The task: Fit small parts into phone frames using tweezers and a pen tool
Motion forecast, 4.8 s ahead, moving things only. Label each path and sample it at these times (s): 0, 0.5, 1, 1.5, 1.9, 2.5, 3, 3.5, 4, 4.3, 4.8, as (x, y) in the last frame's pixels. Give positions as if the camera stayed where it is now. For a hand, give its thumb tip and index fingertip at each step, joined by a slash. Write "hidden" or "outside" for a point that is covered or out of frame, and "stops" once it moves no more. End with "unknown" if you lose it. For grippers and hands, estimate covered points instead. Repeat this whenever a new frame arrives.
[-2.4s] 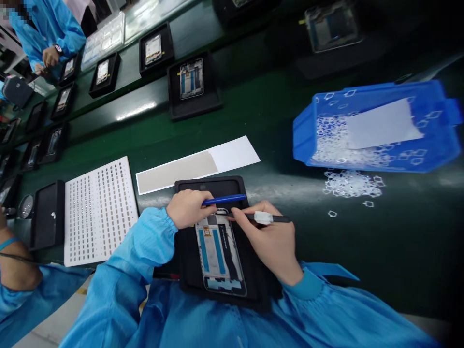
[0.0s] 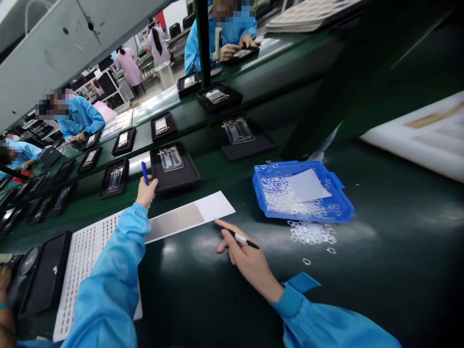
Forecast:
blue pen tool: (145, 174) (174, 332) outside (102, 229) (112, 225) (143, 262) (157, 257) (158, 247) (166, 251) (181, 252) (183, 255)
black tweezers with white wrap: (240, 238) (237, 245) (234, 251) (225, 250) (218, 234) (202, 247) (217, 249) (314, 206) (309, 216) (244, 250) (227, 256)
black tray with phone frame: (174, 166) (216, 303) (216, 305) (213, 305) (217, 311) stops
left hand: (156, 180)/(152, 178) (181, 337)/(176, 318) (208, 346)/(205, 315) (114, 224)/(113, 223) (121, 227)/(119, 225) (167, 256)/(161, 254) (181, 254)/(174, 251) (180, 251)/(171, 247) (187, 254)/(180, 251) (198, 257)/(197, 254) (198, 260)/(198, 258)
right hand: (223, 229)/(214, 222) (225, 237)/(221, 220) (221, 244)/(214, 230) (215, 250)/(208, 233) (205, 236)/(205, 222) (180, 254)/(184, 238) (196, 250)/(198, 240) (292, 199)/(287, 195) (267, 213)/(278, 206) (225, 244)/(224, 237) (217, 253)/(208, 247)

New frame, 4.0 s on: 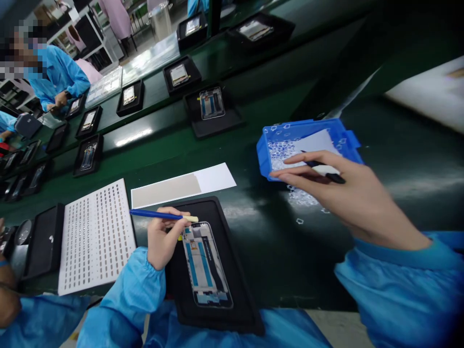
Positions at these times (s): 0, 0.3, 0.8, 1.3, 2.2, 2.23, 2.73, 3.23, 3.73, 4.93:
blue pen tool: (163, 216) (178, 216) (180, 219) (194, 226) (178, 214) (177, 215) (178, 215) (178, 216) (165, 213) (206, 200)
black tweezers with white wrap: (323, 170) (242, 210) (224, 218) (224, 218) (331, 211) (332, 211) (344, 220) (269, 224) (218, 227) (220, 167)
left hand: (185, 217)/(178, 215) (196, 219)/(194, 217) (195, 223)/(195, 221) (202, 226)/(201, 223) (192, 222)/(192, 219) (192, 222)/(191, 218) (192, 223)/(192, 220) (193, 223)/(191, 220) (181, 216)/(177, 216) (188, 196)/(201, 187)
right hand: (276, 170)/(286, 165) (224, 206)/(223, 200) (214, 216)/(206, 211) (212, 219)/(204, 209) (283, 204)/(294, 198) (284, 204)/(295, 198) (298, 210)/(310, 204) unknown

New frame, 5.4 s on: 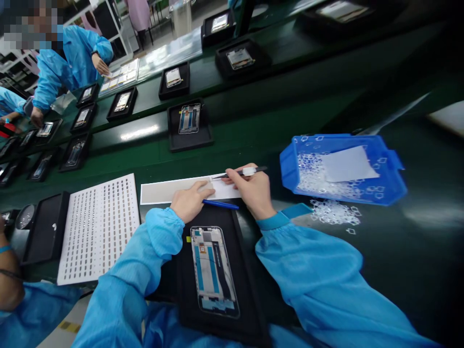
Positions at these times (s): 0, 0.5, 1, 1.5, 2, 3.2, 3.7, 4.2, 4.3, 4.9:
blue pen tool: (220, 204) (212, 215) (215, 217) (216, 218) (222, 222) (151, 249) (178, 121) (142, 138) (142, 139) (161, 259)
black tweezers with white wrap: (243, 172) (253, 229) (249, 231) (249, 230) (255, 235) (336, 280) (363, 253) (351, 256) (353, 257) (308, 254)
black tray with phone frame: (218, 272) (218, 272) (218, 272) (218, 272) (218, 272) (201, 239) (205, 122) (198, 120) stops
black tray with phone frame: (190, 125) (190, 125) (190, 125) (190, 125) (190, 125) (190, 125) (190, 125) (169, 126) (168, 129) (214, 247)
left hand: (200, 199)/(214, 191) (208, 222)/(207, 223) (208, 225)/(206, 227) (208, 225)/(207, 227) (210, 227)/(208, 225) (173, 243)/(158, 218) (186, 129)/(179, 126) (147, 144)/(143, 147) (146, 142)/(143, 146) (169, 259)/(167, 251)
right hand: (226, 169)/(235, 174) (228, 223)/(237, 233) (226, 223)/(234, 234) (226, 224)/(233, 235) (229, 226)/(235, 237) (304, 256)/(290, 236) (348, 246)/(328, 226) (329, 243)/(313, 230) (329, 243)/(314, 229) (279, 241)/(270, 231)

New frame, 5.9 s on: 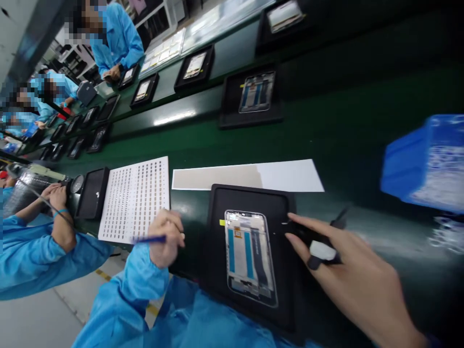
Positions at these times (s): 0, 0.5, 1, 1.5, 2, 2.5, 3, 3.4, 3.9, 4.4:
blue pen tool: (151, 240) (132, 173) (141, 179) (197, 198) (208, 192) (207, 190) (214, 195) (224, 196) (229, 199) (253, 215)
black tweezers with white wrap: (325, 246) (266, 226) (274, 224) (284, 211) (294, 211) outside (420, 224) (287, 222) stops
left hand: (173, 229)/(182, 245) (144, 174)/(141, 172) (157, 178)/(151, 178) (230, 200)/(213, 198) (237, 197)/(218, 195) (231, 195)/(215, 192) (241, 203)/(228, 200) (249, 208)/(237, 201) (251, 210)/(245, 205) (264, 215)/(259, 210)
right hand: (290, 237)/(286, 217) (248, 223)/(245, 211) (251, 217)/(247, 206) (246, 206)/(253, 193) (262, 208)/(268, 198) outside (359, 205)/(356, 195) (280, 218)/(262, 207) (283, 221)/(265, 207) (286, 223)/(266, 207)

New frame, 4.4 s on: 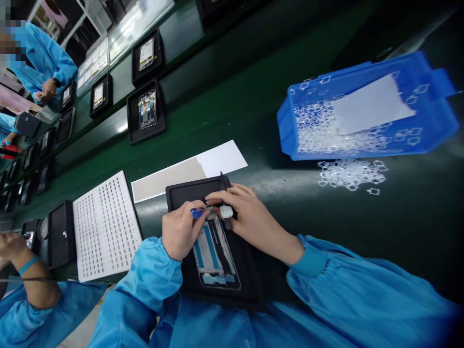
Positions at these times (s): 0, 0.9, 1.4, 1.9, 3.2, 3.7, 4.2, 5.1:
blue pen tool: (198, 213) (212, 233) (218, 234) (210, 186) (205, 196) (206, 197) (213, 201) (213, 204)
black tweezers with white wrap: (225, 208) (226, 209) (264, 187) (223, 152) (239, 203) (237, 202) (239, 204) (234, 220)
left hand: (205, 210)/(202, 206) (190, 221)/(199, 214) (195, 222)/(202, 212) (200, 181)/(202, 174) (201, 205)/(200, 211) (202, 205)/(201, 210) (204, 208)/(203, 205) (203, 208)/(200, 206)
right hand: (225, 209)/(206, 201) (221, 209)/(205, 202) (239, 182)/(226, 169) (208, 154)/(214, 156) (217, 202)/(226, 207) (216, 201)/(225, 207) (217, 202)/(226, 209) (214, 212)/(222, 218)

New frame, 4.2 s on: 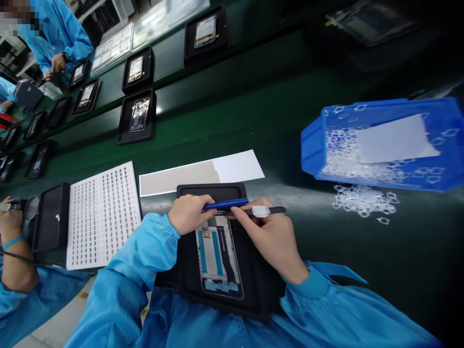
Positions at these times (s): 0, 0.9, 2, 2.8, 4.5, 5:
blue pen tool: (225, 205) (224, 208) (159, 243) (195, 110) hidden (211, 293)
black tweezers with white wrap: (257, 212) (252, 227) (321, 211) (220, 206) (268, 189) (248, 200)
black tray with phone frame: (220, 250) (220, 250) (216, 224) (149, 112) stops
black tray with phone frame: (373, 29) (373, 29) (373, 29) (373, 29) (216, 248) (228, 266)
left hand: (214, 210)/(212, 208) (214, 211)/(210, 208) (177, 245)/(170, 215) (203, 120)/(206, 114) unknown
right hand: (234, 206)/(241, 215) (232, 216)/(237, 223) (310, 204)/(290, 188) (229, 214)/(202, 192) (262, 185)/(257, 170) (236, 196)/(234, 181)

